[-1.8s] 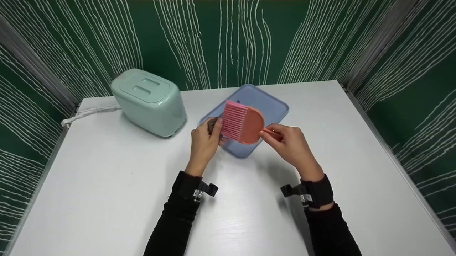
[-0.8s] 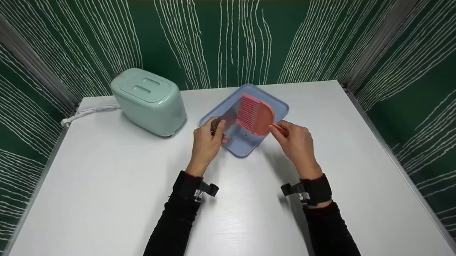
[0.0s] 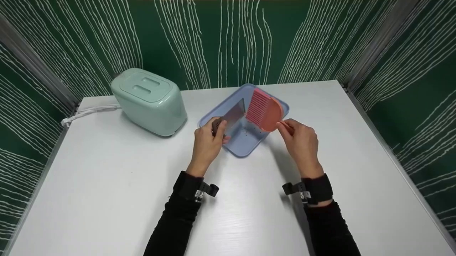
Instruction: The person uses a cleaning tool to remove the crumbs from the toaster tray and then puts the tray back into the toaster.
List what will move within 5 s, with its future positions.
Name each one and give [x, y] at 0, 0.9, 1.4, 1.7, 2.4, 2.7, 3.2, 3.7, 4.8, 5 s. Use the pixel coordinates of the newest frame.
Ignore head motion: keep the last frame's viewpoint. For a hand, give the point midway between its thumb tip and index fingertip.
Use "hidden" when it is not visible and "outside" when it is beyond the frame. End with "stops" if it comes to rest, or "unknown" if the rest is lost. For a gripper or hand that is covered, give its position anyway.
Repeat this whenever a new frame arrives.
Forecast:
pink and orange hand brush: [268, 114] [270, 112] [273, 119] [261, 146] [253, 146] [255, 143] [259, 136] [264, 130] stops
metal toaster crumb tray: [231, 116] [234, 119] [230, 115] [231, 114] [237, 115] [238, 116] stops
right hand: [288, 124] [290, 125] [293, 128] [285, 148] [276, 148] [277, 146] [281, 139] stops

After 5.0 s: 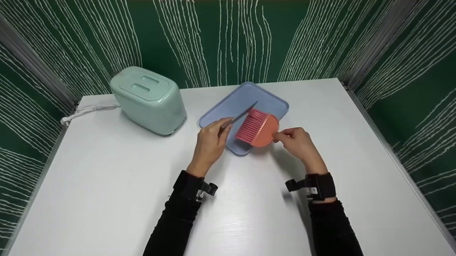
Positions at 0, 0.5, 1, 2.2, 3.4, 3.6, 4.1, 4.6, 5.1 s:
pink and orange hand brush: [261, 129] [262, 129] [260, 129] [261, 128] [262, 130] [262, 129] [254, 138] [252, 139] [259, 130]
right hand: [283, 135] [284, 135] [282, 135] [284, 136] [284, 136] [285, 135] [278, 142] [275, 142] [280, 136]

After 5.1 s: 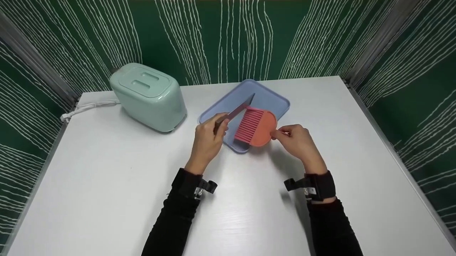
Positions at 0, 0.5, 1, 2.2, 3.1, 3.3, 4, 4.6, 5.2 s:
pink and orange hand brush: [260, 128] [266, 124] [264, 112] [276, 105] [258, 114] [264, 111] [277, 103] [263, 113] [275, 107]
metal toaster crumb tray: [237, 111] [235, 111] [230, 115] [230, 113] [228, 115] [230, 113] [232, 113] [229, 115] [233, 112]
right hand: [281, 134] [287, 130] [284, 121] [294, 117] [280, 122] [286, 121] [297, 117] [286, 122] [296, 119]

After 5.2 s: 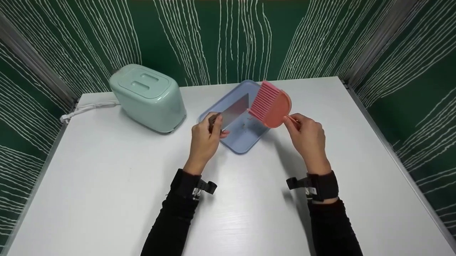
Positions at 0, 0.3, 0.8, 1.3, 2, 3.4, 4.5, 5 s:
pink and orange hand brush: [274, 107] [275, 105] [262, 112] [267, 110] [274, 106] [276, 101] [265, 108] [249, 117]
metal toaster crumb tray: [232, 112] [231, 112] [228, 114] [230, 113] [231, 112] [234, 116] [229, 117] [222, 121]
right hand: [294, 120] [294, 117] [284, 122] [288, 122] [294, 119] [295, 115] [285, 119] [272, 126]

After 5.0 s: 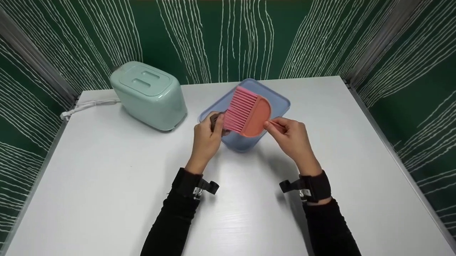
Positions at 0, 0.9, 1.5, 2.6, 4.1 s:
pink and orange hand brush: [251, 116] [278, 107] [312, 100] [325, 125] [324, 127]
metal toaster crumb tray: [223, 119] [234, 112] stops
left hand: [234, 115] [234, 116] [232, 115] [227, 113] [215, 115]
right hand: [274, 125] [297, 121] [330, 113] [343, 136] [287, 123]

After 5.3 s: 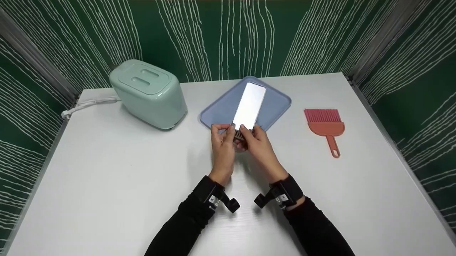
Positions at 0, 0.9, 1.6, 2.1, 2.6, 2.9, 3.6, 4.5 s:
metal toaster crumb tray: [249, 109] [230, 109] [206, 126] [197, 132] [193, 134] [191, 133] [193, 132] [194, 130]
left hand: [240, 125] [229, 119] [179, 88] stops
right hand: [248, 126] [241, 123] [226, 138] [217, 144] [212, 142] [209, 139] [212, 136] [213, 136]

